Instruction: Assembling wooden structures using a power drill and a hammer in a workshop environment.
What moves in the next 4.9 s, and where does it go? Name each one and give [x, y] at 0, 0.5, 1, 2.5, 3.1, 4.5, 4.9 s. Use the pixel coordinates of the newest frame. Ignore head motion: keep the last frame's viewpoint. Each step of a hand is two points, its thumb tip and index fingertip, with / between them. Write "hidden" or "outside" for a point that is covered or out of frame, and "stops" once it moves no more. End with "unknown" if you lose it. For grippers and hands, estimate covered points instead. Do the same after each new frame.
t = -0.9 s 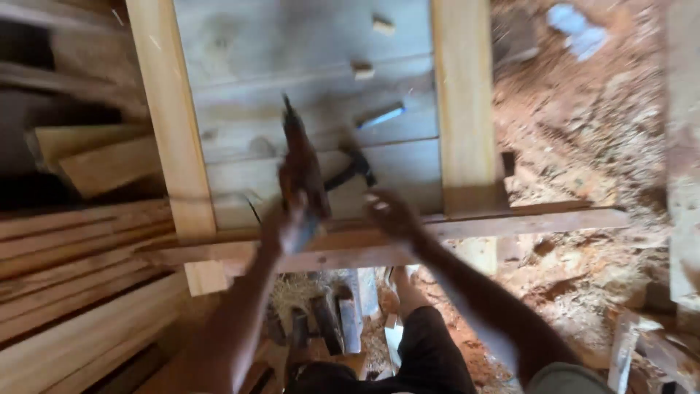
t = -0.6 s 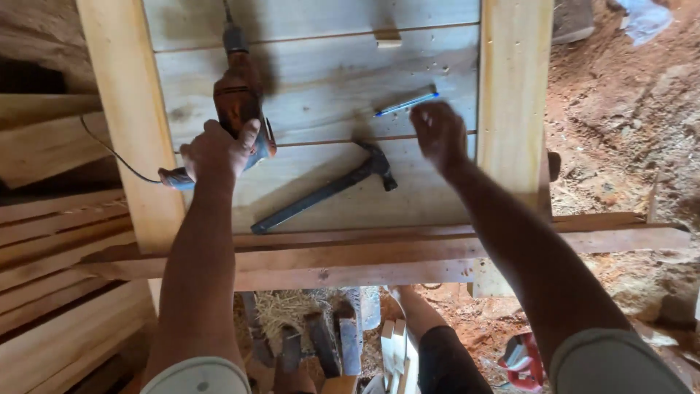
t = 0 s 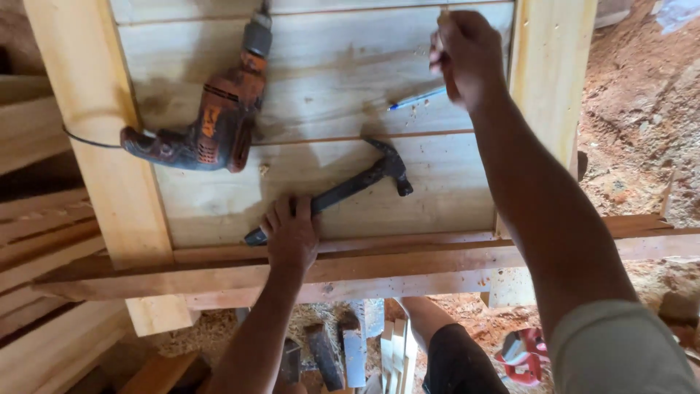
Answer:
black claw hammer: [341, 190] [357, 206] [421, 349] outside outside outside [501, 378]
small wooden dowel peg: [444, 14] hidden hidden [516, 292] [514, 294] [514, 294] hidden
left hand: [318, 215]/[305, 196] [318, 215]/[311, 203] [359, 370]/[355, 356] [488, 381]/[492, 361] [486, 382]/[479, 374] outside [454, 361]/[446, 345]
right hand: [444, 23]/[441, 24] [541, 288]/[549, 287] [528, 297]/[522, 297] [512, 290]/[518, 290] [533, 317]/[541, 323] [520, 301]/[497, 285] [511, 297]/[494, 282]

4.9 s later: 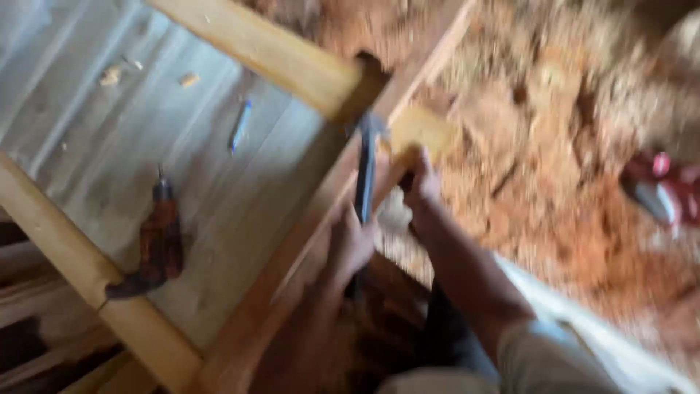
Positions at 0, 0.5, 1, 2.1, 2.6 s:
black claw hammer: [365, 186] [372, 210] [374, 195] [372, 188] [378, 208]
left hand: [365, 224]/[354, 221] [372, 225]/[359, 215] [377, 233]/[364, 230] [368, 240]/[355, 228] [359, 265]/[352, 254]

